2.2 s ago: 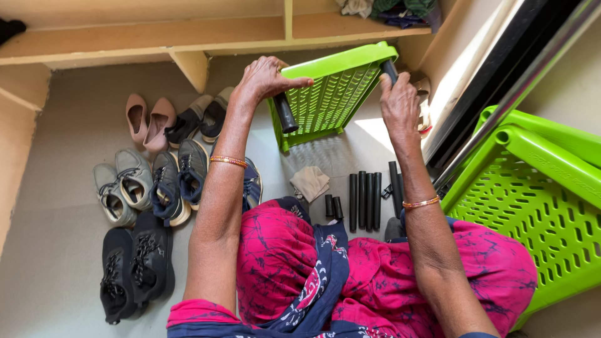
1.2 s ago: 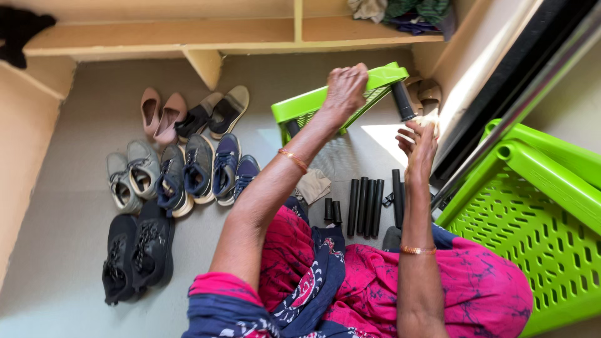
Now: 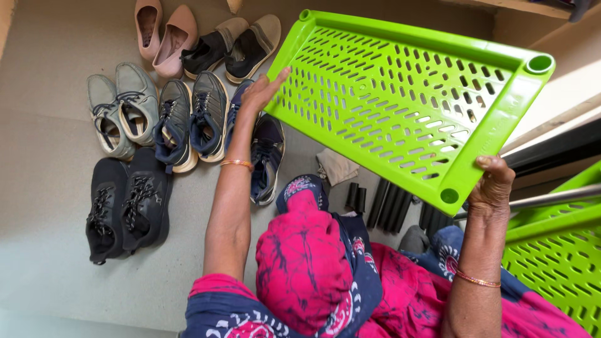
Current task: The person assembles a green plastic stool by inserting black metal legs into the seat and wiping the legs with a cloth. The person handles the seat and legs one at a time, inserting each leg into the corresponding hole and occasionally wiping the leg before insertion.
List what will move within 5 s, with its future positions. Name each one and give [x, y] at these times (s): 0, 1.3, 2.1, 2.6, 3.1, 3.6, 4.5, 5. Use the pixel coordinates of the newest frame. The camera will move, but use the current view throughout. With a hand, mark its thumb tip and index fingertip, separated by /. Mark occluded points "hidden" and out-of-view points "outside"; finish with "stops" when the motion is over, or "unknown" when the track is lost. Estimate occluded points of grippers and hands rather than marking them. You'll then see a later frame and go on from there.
green perforated plastic seat panel: [399, 105] [365, 76] [365, 81] [366, 94] [338, 124] [382, 83] [370, 37] [382, 36]
short black tube leg: [361, 200] [361, 200] [361, 200] [361, 200] [361, 200] [361, 192] [414, 120] [418, 99]
left hand: [286, 74]/[264, 79] [291, 76]/[274, 84] [294, 84]/[282, 92] [295, 94]/[281, 99] [289, 87]/[279, 97] [305, 76]/[306, 92] [409, 30]/[410, 40] [386, 8]/[387, 19]
right hand: [481, 159]/[470, 136] [445, 103]/[450, 101] [435, 120]/[447, 112] [449, 128]/[464, 121] [371, 196]/[374, 193] [358, 196]/[365, 192] [390, 125]/[409, 100] [421, 97]/[431, 80]

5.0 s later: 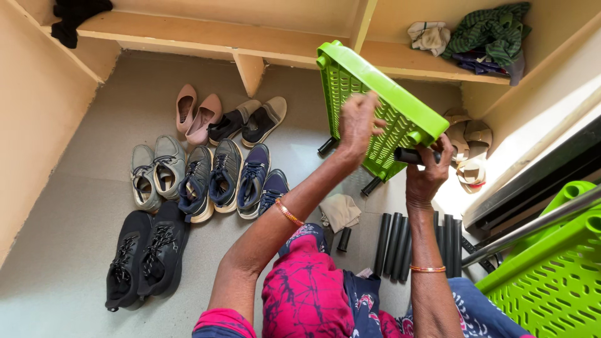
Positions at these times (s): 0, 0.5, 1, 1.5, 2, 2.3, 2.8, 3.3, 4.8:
green perforated plastic seat panel: [376, 113] [393, 116] [390, 127] [391, 128] [386, 137] [385, 136] [387, 138] [382, 138] [375, 134]
short black tube leg: [327, 146] [330, 153] [324, 183] [335, 179] hidden hidden hidden hidden hidden
short black tube leg: [411, 156] [452, 134] [459, 146] [464, 153] [472, 142] [472, 138] [471, 136] [466, 137] [455, 133]
left hand: [375, 95]/[377, 102] [374, 60]/[364, 42] [355, 71]/[353, 69] [439, 106]/[418, 84] [445, 111]/[427, 81] [446, 110]/[424, 88] [446, 113]/[425, 96] [455, 90]/[425, 96] [442, 82]/[420, 103]
right hand: [414, 155]/[418, 141] [443, 128]/[447, 122] [454, 140]/[460, 138] [451, 152]/[451, 155] [459, 142]/[461, 143] [460, 135]/[461, 139] [468, 129]/[457, 144] [445, 145]/[480, 138] [444, 140]/[446, 147]

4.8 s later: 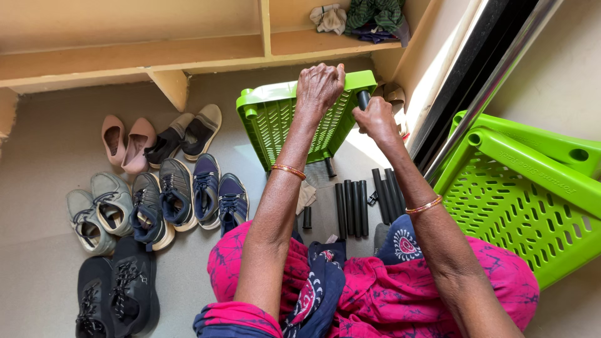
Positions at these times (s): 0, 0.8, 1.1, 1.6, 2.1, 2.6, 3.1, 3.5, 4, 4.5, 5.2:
left hand: [342, 64]/[331, 85] [346, 63]/[337, 72] [351, 64]/[340, 81] [351, 63]/[339, 81] [348, 63]/[329, 83] [341, 61]/[327, 83] [338, 62]/[323, 83] stops
right hand: [361, 111]/[365, 117] [358, 110]/[373, 103] [349, 104]/[350, 108] [352, 101]/[360, 106] [363, 105]/[379, 100] [354, 107]/[364, 110] [352, 97]/[358, 103] [358, 103]/[370, 101] [351, 108]/[359, 108] [355, 103]/[369, 96] [356, 109]/[360, 112]

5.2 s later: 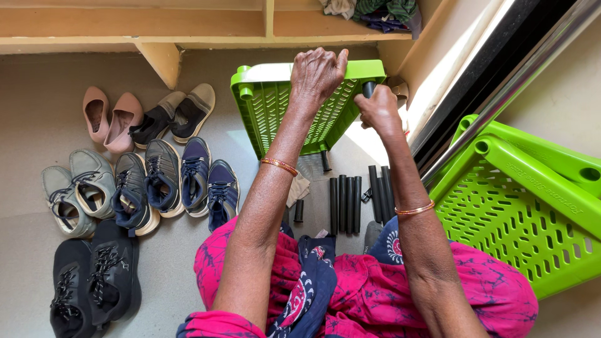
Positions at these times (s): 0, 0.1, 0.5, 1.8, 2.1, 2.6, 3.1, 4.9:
green perforated plastic seat panel: [304, 108] [306, 107] [307, 109] [321, 114] [313, 110] [309, 103] [304, 100] hidden
short black tube leg: [369, 93] [370, 92] [368, 86] [382, 92] [375, 93] [375, 90] [373, 89] hidden
left hand: [344, 49]/[327, 74] [344, 49]/[328, 73] [344, 47]/[328, 68] [317, 66]/[297, 69] [353, 61]/[324, 77] [349, 54]/[322, 73] [345, 56]/[323, 66] unknown
right hand: [361, 100]/[365, 104] [355, 94]/[362, 97] [359, 96]/[376, 91] [370, 101]/[390, 97] [363, 102]/[370, 109] [360, 92]/[371, 96] [360, 86]/[368, 92] [313, 204]/[322, 203]

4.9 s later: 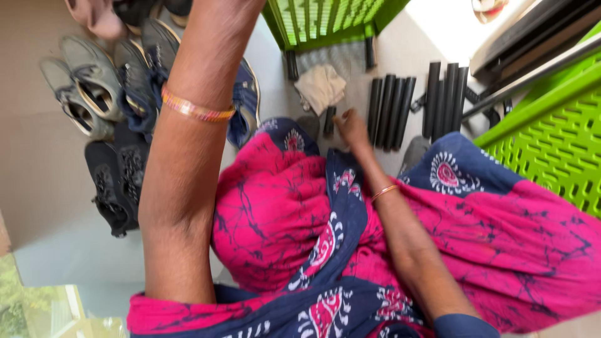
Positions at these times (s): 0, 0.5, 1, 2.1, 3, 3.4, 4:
short black tube leg: hidden [282, 61] [265, 76] [253, 74] [278, 74] stops
short black tube leg: [330, 121] [324, 117] [289, 44] outside outside outside outside
right hand: [337, 116]/[347, 115] [320, 122]/[332, 120] [321, 47]/[314, 41] outside outside outside outside

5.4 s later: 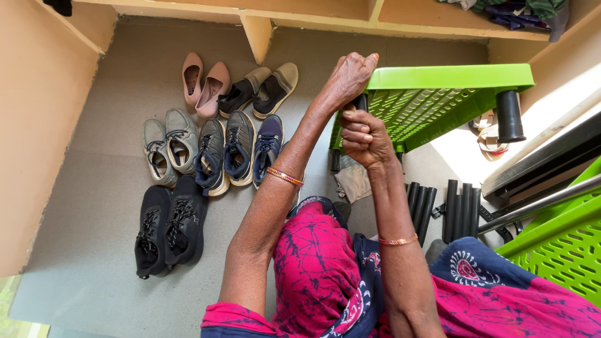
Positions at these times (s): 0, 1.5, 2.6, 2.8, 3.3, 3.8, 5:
green perforated plastic seat panel: [423, 103] [422, 103] [415, 103] [420, 102] [420, 103] [422, 107] [403, 112]
short black tube leg: [335, 161] [338, 160] [333, 160] [334, 158] [333, 157] [340, 170] [345, 172]
short black tube leg: [509, 116] [503, 114] [500, 115] [502, 118] [499, 119] [503, 116] [484, 110]
short black tube leg: [360, 107] [355, 109] [354, 107] [354, 107] [352, 105] [359, 105] [332, 107]
left hand: [372, 58]/[367, 64] [364, 61]/[366, 58] [365, 62]/[362, 64] [366, 63]/[362, 64] [367, 61]/[362, 63] [372, 41]/[359, 72] [372, 37]/[347, 61]
right hand: [347, 111]/[354, 115] [346, 115]/[352, 120] [345, 118]/[356, 118] [346, 112]/[358, 112] [338, 110]/[348, 115] [342, 111]/[355, 115] [477, 129]/[469, 121]

